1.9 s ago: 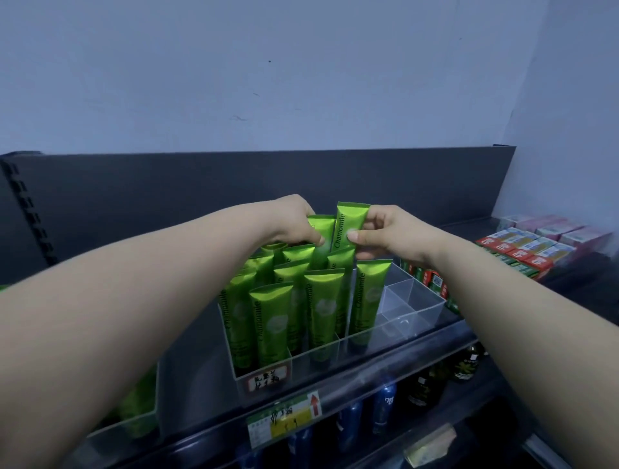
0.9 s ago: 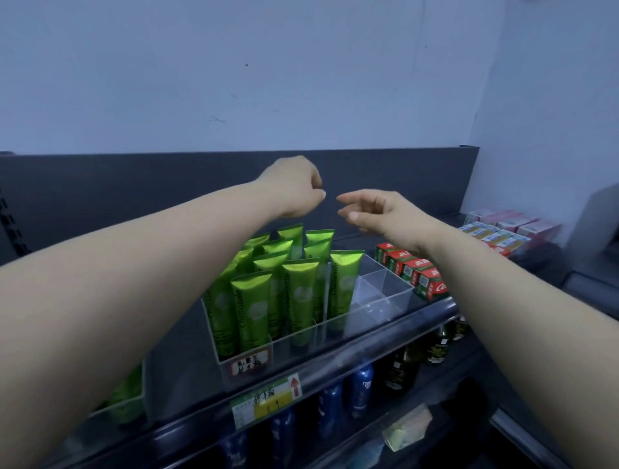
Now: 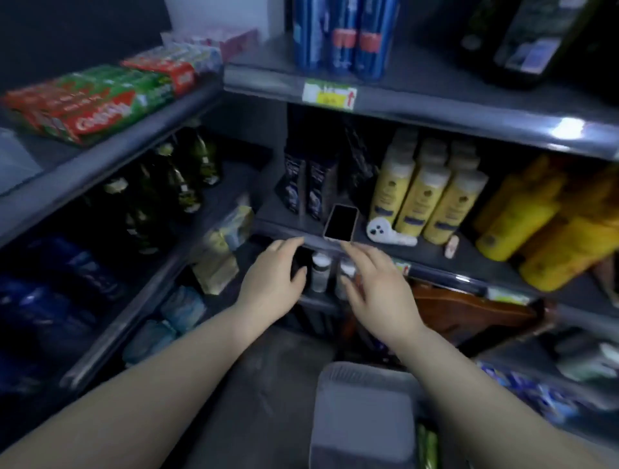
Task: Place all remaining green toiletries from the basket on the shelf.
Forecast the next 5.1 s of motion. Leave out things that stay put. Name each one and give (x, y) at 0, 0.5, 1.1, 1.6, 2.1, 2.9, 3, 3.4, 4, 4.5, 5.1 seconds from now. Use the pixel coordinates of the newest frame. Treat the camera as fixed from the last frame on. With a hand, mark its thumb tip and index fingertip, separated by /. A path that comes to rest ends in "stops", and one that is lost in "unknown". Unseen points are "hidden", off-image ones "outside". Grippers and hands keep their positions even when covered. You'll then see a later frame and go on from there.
green hand cream tube: hidden outside outside outside (361, 407) (305, 351) (283, 334) (134, 265) outside outside outside
green hand cream tube: (422, 445) (422, 445) (422, 445) (422, 439) (392, 426) (353, 355) (333, 335) (229, 244) outside outside outside
left hand: (306, 264)/(302, 231) (371, 405)/(370, 376) outside/(389, 449) outside (362, 417)/(356, 422) (311, 353)/(312, 353) (288, 332)/(292, 330) (165, 258)/(164, 253) outside outside outside
right hand: (343, 278)/(344, 242) (433, 433)/(437, 403) (430, 458)/(413, 427) (430, 457)/(417, 434) (395, 436)/(395, 423) (349, 355)/(346, 346) (330, 333)/(325, 324) (228, 249)/(222, 233) outside outside outside

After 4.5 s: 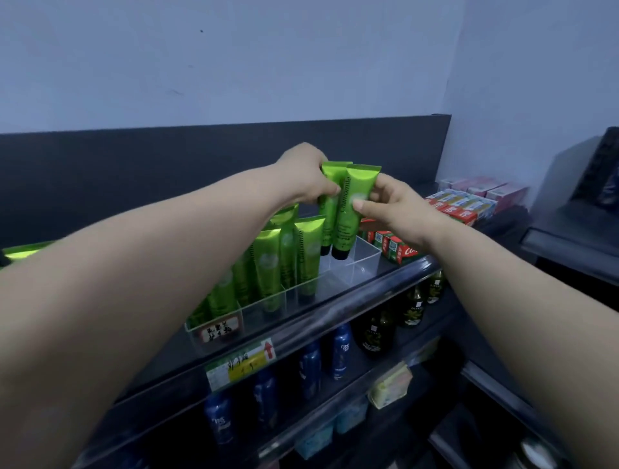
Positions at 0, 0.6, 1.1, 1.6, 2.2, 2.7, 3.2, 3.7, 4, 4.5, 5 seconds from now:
green hand cream tube: (331, 205) (322, 218) (325, 224) stops
green hand cream tube: (352, 210) (342, 241) stops
green hand cream tube: outside outside outside outside outside outside outside outside outside (443, 280) (373, 165)
left hand: (338, 192)/(327, 189) (324, 202)/(314, 205) (438, 259)/(432, 232) outside outside outside outside outside outside/(464, 445) (395, 327)/(392, 285) (349, 196)/(363, 170)
right hand: (353, 202)/(343, 184) (347, 224)/(336, 213) (448, 271)/(450, 236) outside outside outside outside outside outside (440, 274)/(438, 264) (373, 156)/(370, 145)

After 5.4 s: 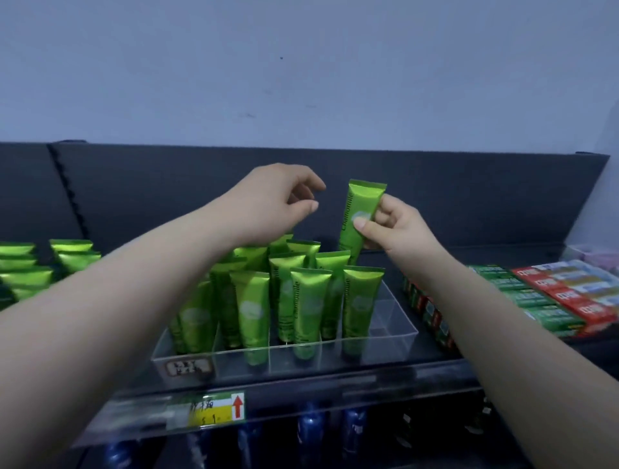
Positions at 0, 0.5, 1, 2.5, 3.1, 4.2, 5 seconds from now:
green hand cream tube: (280, 243) hidden hidden hidden hidden (280, 243) (234, 243)
green hand cream tube: (304, 250) (304, 250) (304, 250) (304, 250) (304, 250) (304, 253) (268, 245)
green hand cream tube: (331, 290) (331, 290) (338, 290) (328, 310) stops
green hand cream tube: (359, 222) (336, 246) (340, 241) (340, 241) (340, 241) hidden hidden
left hand: (316, 202)/(327, 189) (322, 215)/(328, 205) (344, 248)/(341, 248) (290, 239)/(286, 244) (291, 264)/(290, 252) (283, 231)/(285, 232) (228, 236)/(230, 234)
right hand: (355, 221)/(350, 204) (339, 264)/(333, 248) (366, 275)/(356, 268) (308, 262)/(292, 263) (307, 274)/(290, 269) (306, 239)/(293, 241) (253, 234)/(241, 230)

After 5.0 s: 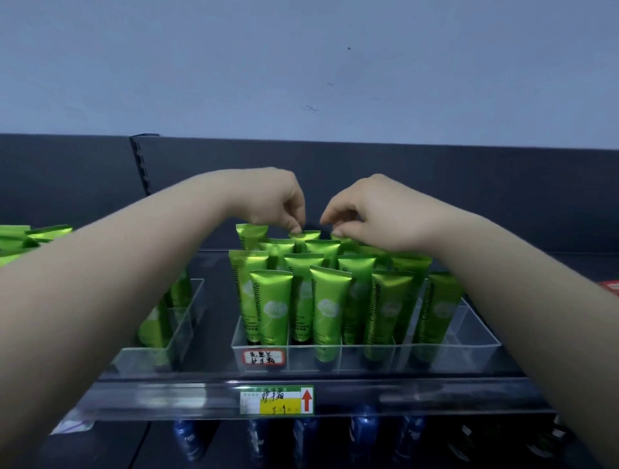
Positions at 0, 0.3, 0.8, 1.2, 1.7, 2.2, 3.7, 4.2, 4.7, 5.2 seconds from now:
green hand cream tube: (306, 238) (306, 236) (324, 236) stops
left hand: (300, 231)/(301, 229) (298, 224)/(296, 227) (295, 224)/(295, 220) (247, 230)/(247, 228) (257, 232)/(250, 235) (252, 230)/(248, 231) (313, 260)/(310, 253) (311, 257)/(306, 250) (362, 261)/(359, 255) (361, 262)/(362, 251)
right hand: (332, 230)/(319, 226) (320, 239)/(312, 240) (321, 237)/(310, 236) (273, 237)/(261, 235) (277, 242)/(266, 241) (281, 240)/(267, 241) (327, 272)/(314, 267) (335, 266)/(320, 263) (391, 273)/(372, 270) (416, 251)/(396, 246)

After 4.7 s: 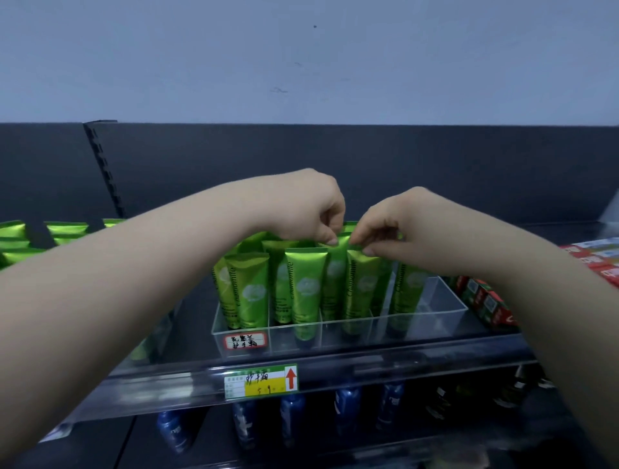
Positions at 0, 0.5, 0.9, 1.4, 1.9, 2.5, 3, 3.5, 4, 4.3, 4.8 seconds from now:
left hand: (336, 239)/(333, 234) (335, 240)/(335, 230) (328, 192)/(329, 183) (122, 170)/(132, 163) (118, 223)/(122, 224) (111, 220)/(116, 215) (105, 250)/(96, 247) (59, 212)/(68, 206) (37, 255)/(32, 252) (39, 246)/(35, 245) (15, 209)/(12, 205)
right hand: (363, 248)/(345, 247) (386, 225)/(367, 221) (396, 209)/(379, 199) (202, 203)/(185, 192) (137, 228)/(128, 229) (131, 229)/(126, 220) (113, 261)/(92, 261) (81, 251)/(73, 238) (20, 268)/(9, 272) (20, 267)/(9, 272) (7, 237)/(6, 231)

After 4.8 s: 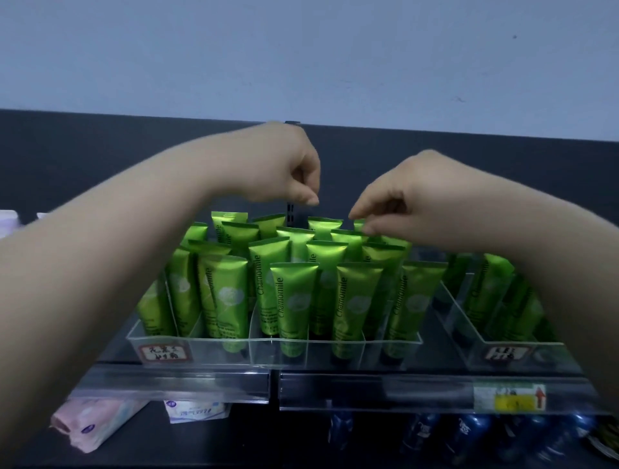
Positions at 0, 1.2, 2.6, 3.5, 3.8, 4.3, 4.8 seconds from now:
left hand: (318, 203)/(312, 199) (287, 197)/(286, 188) (257, 201)/(272, 187) (251, 221)/(257, 213) (227, 180)/(238, 177) (235, 217)/(225, 215) (234, 213)/(228, 212)
right hand: (356, 231)/(344, 224) (316, 212)/(304, 206) (283, 219)/(269, 216) (286, 249)/(266, 237) (255, 219)/(242, 214) (246, 221)/(233, 233) (248, 223)/(231, 227)

